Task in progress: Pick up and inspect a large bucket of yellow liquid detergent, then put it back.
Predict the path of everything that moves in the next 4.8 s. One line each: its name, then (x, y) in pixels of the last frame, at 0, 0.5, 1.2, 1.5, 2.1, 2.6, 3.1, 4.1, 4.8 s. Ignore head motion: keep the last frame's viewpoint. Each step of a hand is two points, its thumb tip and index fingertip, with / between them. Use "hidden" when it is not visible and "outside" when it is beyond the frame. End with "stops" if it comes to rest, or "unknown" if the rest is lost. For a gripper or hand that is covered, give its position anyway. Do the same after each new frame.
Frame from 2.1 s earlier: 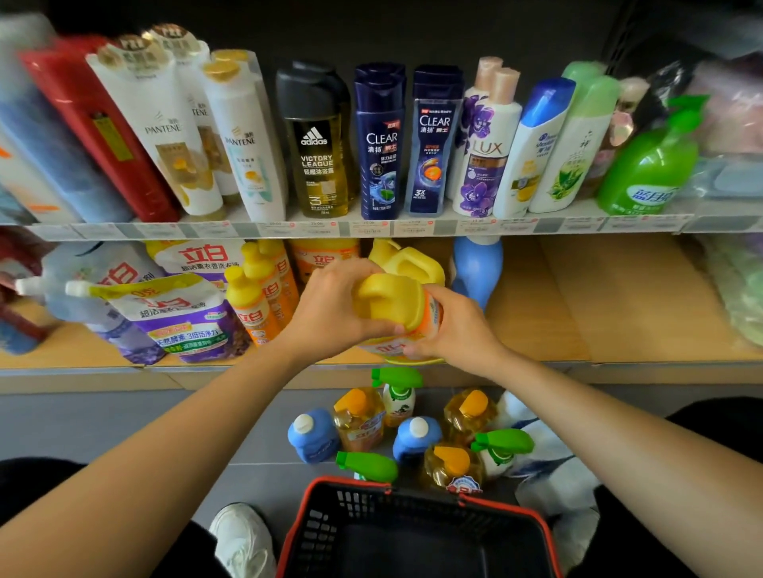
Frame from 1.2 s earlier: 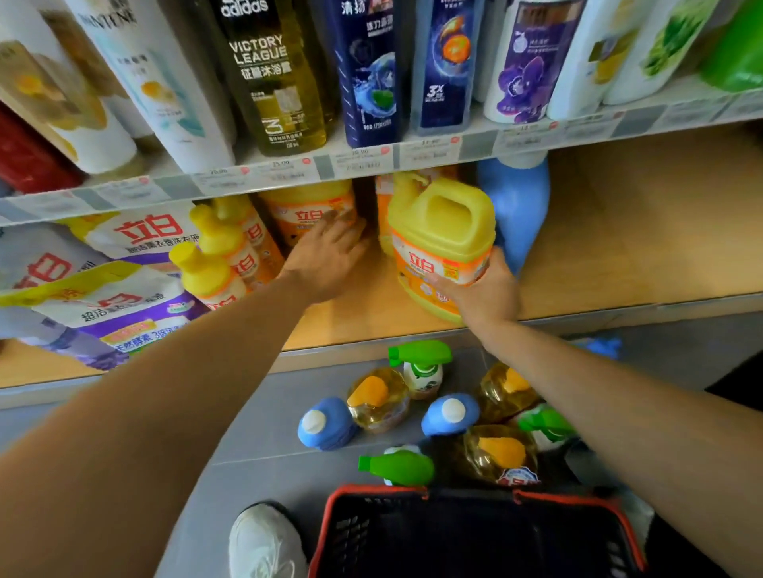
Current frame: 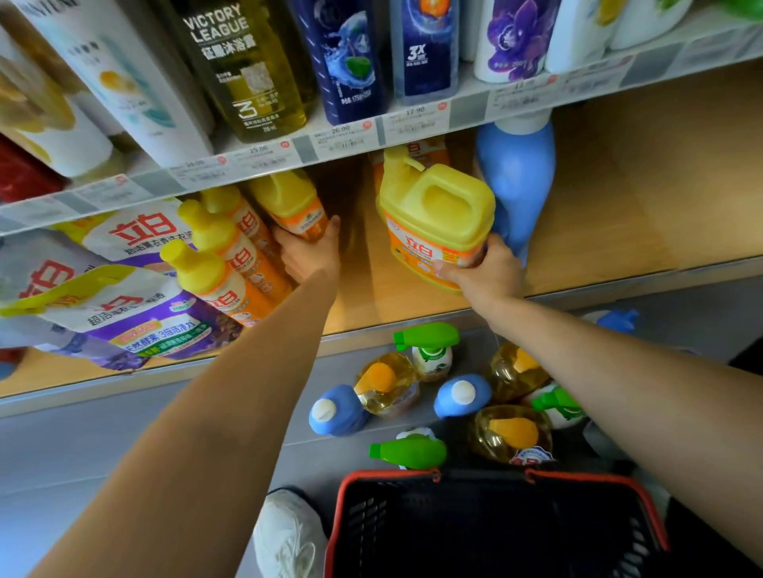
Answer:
large yellow detergent jug: (434, 220) (426, 217) (520, 218) stops
large yellow detergent jug: (292, 207) (330, 242) (351, 267) (364, 301) (566, 405) (563, 360) (570, 374) (536, 393) (522, 311)
left hand: (336, 215)/(284, 227) (370, 292)/(320, 276) (278, 319)/(282, 283) (285, 259)/(268, 200) (449, 395)/(469, 319) (439, 336)/(410, 265) (443, 291)/(442, 229) (420, 269)/(452, 245) (426, 330)/(414, 263)
right hand: (431, 263)/(467, 247) (421, 258)/(444, 268) (349, 245)/(353, 242) (358, 253)/(350, 234) (569, 338)/(525, 292) (539, 299)/(532, 248) (601, 270)/(544, 225) (551, 293)/(509, 249) (640, 167)/(597, 154)

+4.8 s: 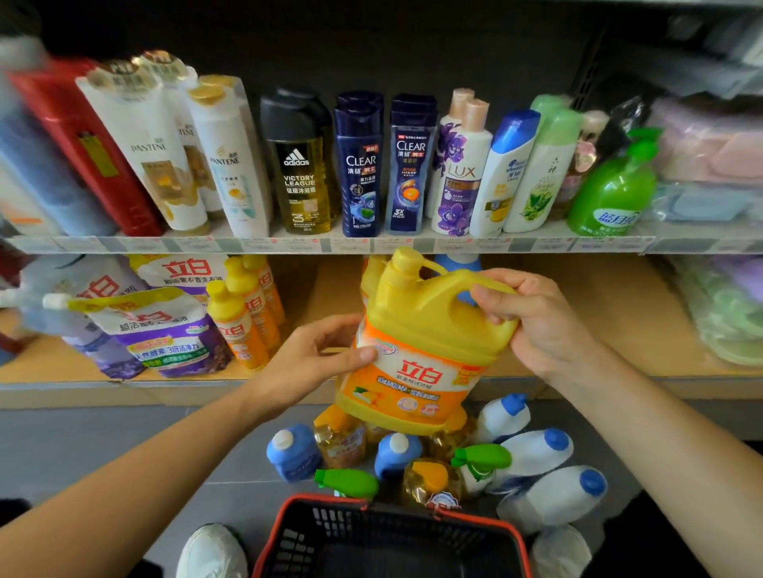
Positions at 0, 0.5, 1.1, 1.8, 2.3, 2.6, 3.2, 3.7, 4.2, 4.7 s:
large yellow detergent jug: (420, 346) (416, 319) (373, 324) (402, 364) (410, 360) (405, 356) (405, 357) (417, 341) (408, 320) (340, 327)
left hand: (374, 353)/(376, 322) (369, 369)/(368, 338) (355, 337)/(315, 283) (411, 363)/(414, 330) (399, 361)/(397, 301) (381, 341)/(370, 311) (330, 301)/(353, 299) (357, 363)/(374, 341) (366, 382)/(358, 351) (335, 347)/(319, 310)
right hand: (476, 291)/(464, 283) (506, 266)/(495, 274) (494, 302)/(497, 282) (400, 409)/(406, 320) (409, 398)/(415, 321) (415, 387)/(425, 318) (422, 382)/(429, 325) (432, 349)/(435, 312) (456, 327)/(462, 278) (378, 365)/(379, 313)

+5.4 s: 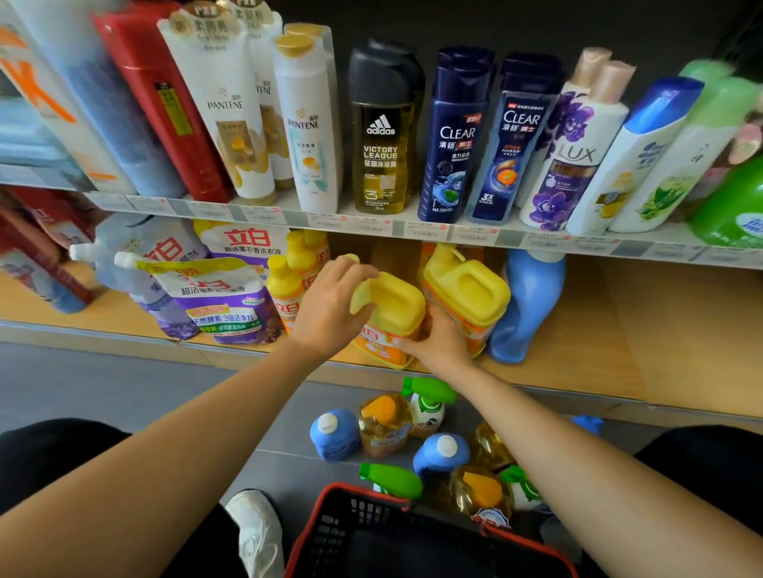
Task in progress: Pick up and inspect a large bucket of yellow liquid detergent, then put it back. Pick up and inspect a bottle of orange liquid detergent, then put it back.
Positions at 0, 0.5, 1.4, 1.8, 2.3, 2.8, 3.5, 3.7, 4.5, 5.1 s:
large yellow detergent jug: (464, 298) (455, 304) (434, 310) (384, 294) (379, 276) stops
large yellow detergent jug: (384, 316) (382, 312) (376, 264) (383, 241) stops
large yellow detergent jug: (458, 251) (458, 251) (458, 251) (458, 251) (451, 268) (454, 307) (465, 321) (469, 322) (480, 324) (396, 329)
left hand: (373, 306)/(374, 274) (382, 353)/(388, 301) (373, 308)/(374, 272) (395, 315)/(391, 265) (393, 301)/(396, 256) (395, 300)/(394, 255) (451, 337)/(433, 338) (455, 335)/(434, 331) (444, 348)/(427, 311) (378, 346)/(364, 318)
right hand: (389, 340)/(410, 303) (467, 307)/(488, 268) (465, 335)/(478, 287) (403, 318)/(420, 273) (439, 319)/(441, 268) (462, 316)/(473, 312) (463, 329)/(480, 323) (466, 331)/(481, 329) (483, 369)/(497, 334) (411, 351)/(424, 339)

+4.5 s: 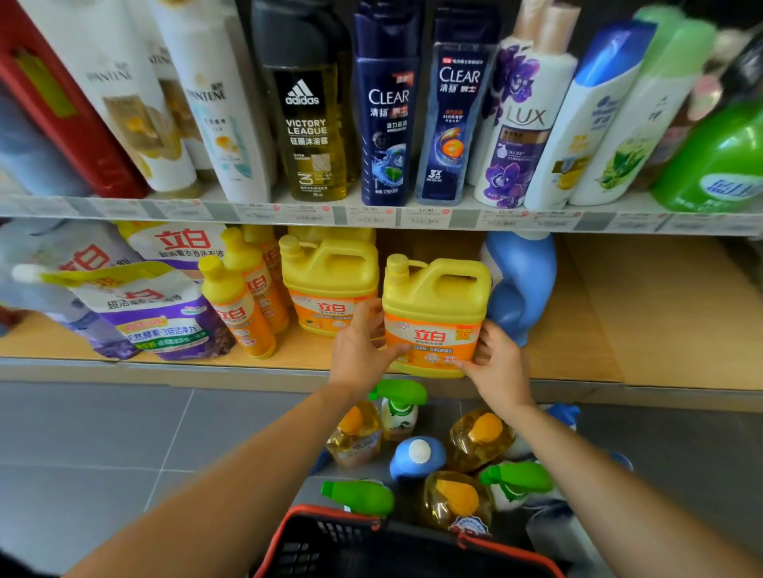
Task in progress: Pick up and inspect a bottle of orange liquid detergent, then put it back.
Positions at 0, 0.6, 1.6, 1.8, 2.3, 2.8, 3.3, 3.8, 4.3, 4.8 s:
large yellow detergent jug: (434, 316) (329, 330) (224, 355) stops
slim orange detergent bottle: (237, 307) (237, 307) (237, 307) (237, 307) (217, 329) (311, 390) (359, 394) (368, 364) (367, 358) (365, 372)
left hand: (408, 346)/(386, 306) (334, 349)/(317, 319) (242, 342)/(219, 331) (231, 301)/(203, 238) (205, 296)/(201, 274) (214, 296)/(239, 269) (366, 367)/(345, 322) (347, 347)/(345, 306) (338, 346)/(342, 324) (344, 335)/(337, 318)
right hand: (452, 364)/(464, 325) (373, 351)/(387, 337) (354, 407)/(357, 358) (349, 407)/(353, 350) (339, 403)/(343, 367) (306, 522)/(336, 409) (347, 498)/(398, 425) (407, 421)/(381, 398) (384, 442)/(389, 400) (368, 486)/(375, 421)

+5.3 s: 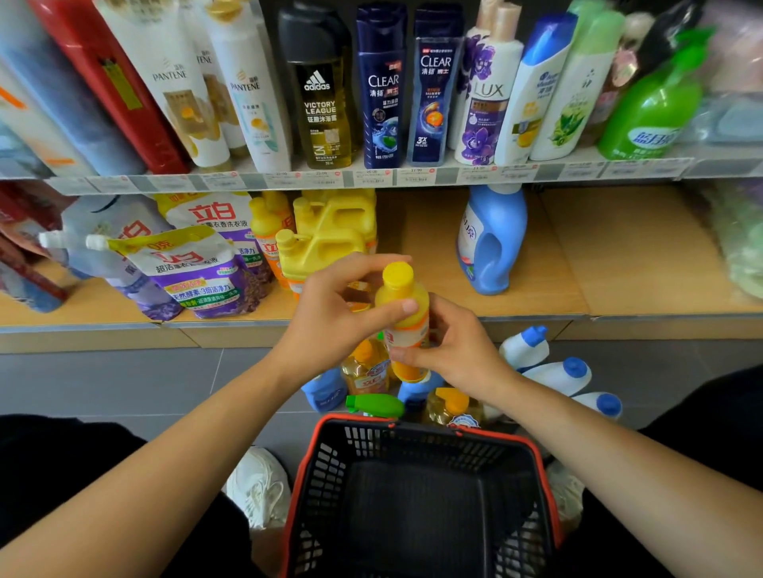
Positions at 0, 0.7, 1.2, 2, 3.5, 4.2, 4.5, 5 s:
slim orange detergent bottle: (404, 322) (396, 343) (391, 341) (392, 361) (444, 286) (445, 286) (438, 283) (404, 294)
left hand: (415, 305)/(406, 262) (364, 275)/(378, 241) (376, 279)/(373, 258) (359, 258)/(367, 264) (432, 333)/(426, 276) (435, 326)/(429, 269) (433, 322)/(425, 265) (390, 338)/(392, 296)
right hand: (389, 348)/(395, 305) (395, 359)/(388, 320) (383, 356)/(377, 318) (390, 335)/(371, 331) (447, 285)/(461, 248) (483, 245)/(461, 236) (466, 268)/(457, 231) (453, 255)/(445, 227)

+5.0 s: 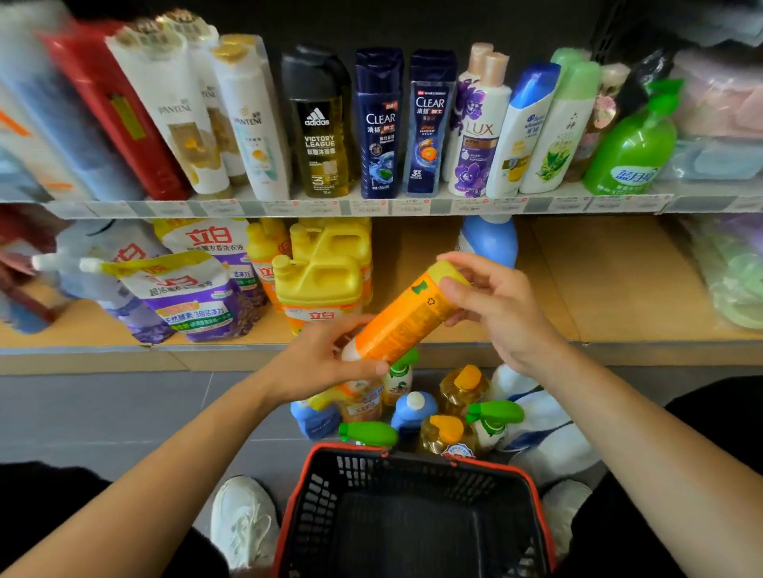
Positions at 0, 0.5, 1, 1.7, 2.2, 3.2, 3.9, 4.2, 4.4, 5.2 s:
slim orange detergent bottle: (399, 324) (311, 318) (205, 383) (262, 395) stops
slim orange detergent bottle: (263, 259) (263, 259) (263, 259) (263, 259) (259, 268) (254, 290) (344, 390) (353, 409) (364, 414) (385, 378)
left hand: (385, 366)/(387, 324) (285, 340)/(257, 308) (241, 357)/(212, 329) (275, 393)/(265, 375) (270, 289)/(256, 276) (276, 296)/(252, 276) (369, 417)/(350, 357) (373, 405)/(377, 371) (379, 412)/(382, 380) (402, 427)/(390, 343)
right hand: (447, 285)/(439, 258) (390, 295)/(382, 287) (319, 292)/(316, 260) (304, 297)/(305, 258) (304, 298)/(306, 257) (312, 271)/(318, 230) (382, 347)/(378, 331) (411, 337)/(395, 318) (413, 335)/(396, 318) (413, 310)/(411, 301)

